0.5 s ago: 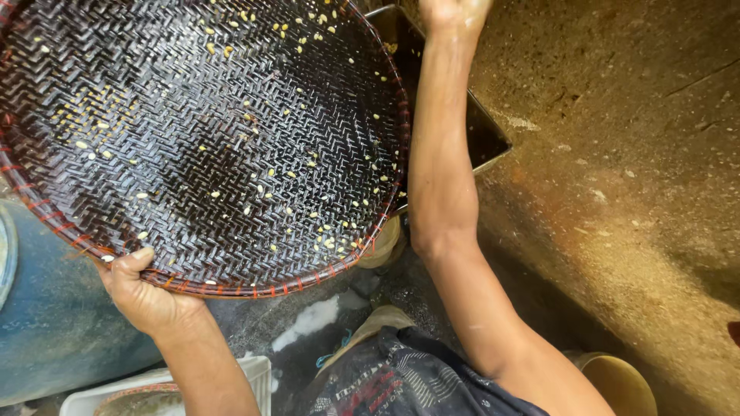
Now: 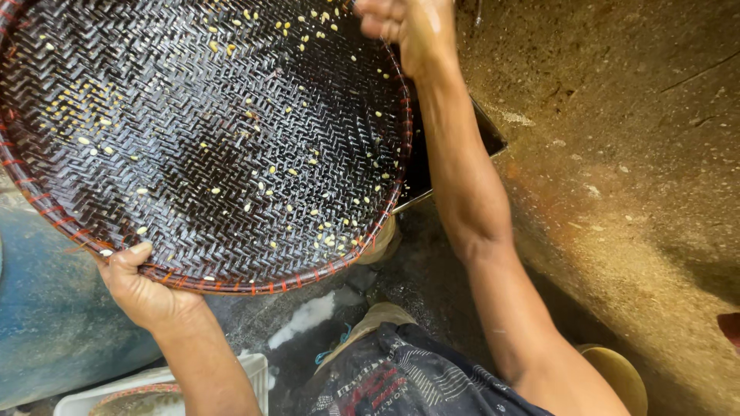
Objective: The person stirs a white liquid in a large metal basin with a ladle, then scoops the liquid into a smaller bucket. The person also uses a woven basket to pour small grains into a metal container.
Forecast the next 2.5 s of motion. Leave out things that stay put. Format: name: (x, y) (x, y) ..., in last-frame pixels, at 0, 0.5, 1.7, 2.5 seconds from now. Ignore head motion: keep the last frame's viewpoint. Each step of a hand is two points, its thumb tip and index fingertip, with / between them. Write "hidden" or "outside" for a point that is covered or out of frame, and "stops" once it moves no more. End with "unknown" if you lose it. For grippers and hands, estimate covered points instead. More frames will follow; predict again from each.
round dark woven basket with red rim: (205, 125) (291, 126) hidden hidden
empty yellow plastic bucket: (610, 379) (610, 379) (610, 379) (598, 401)
left hand: (144, 251)/(98, 209) (181, 200)/(167, 175) (369, 374)/(365, 373) outside/(445, 415)

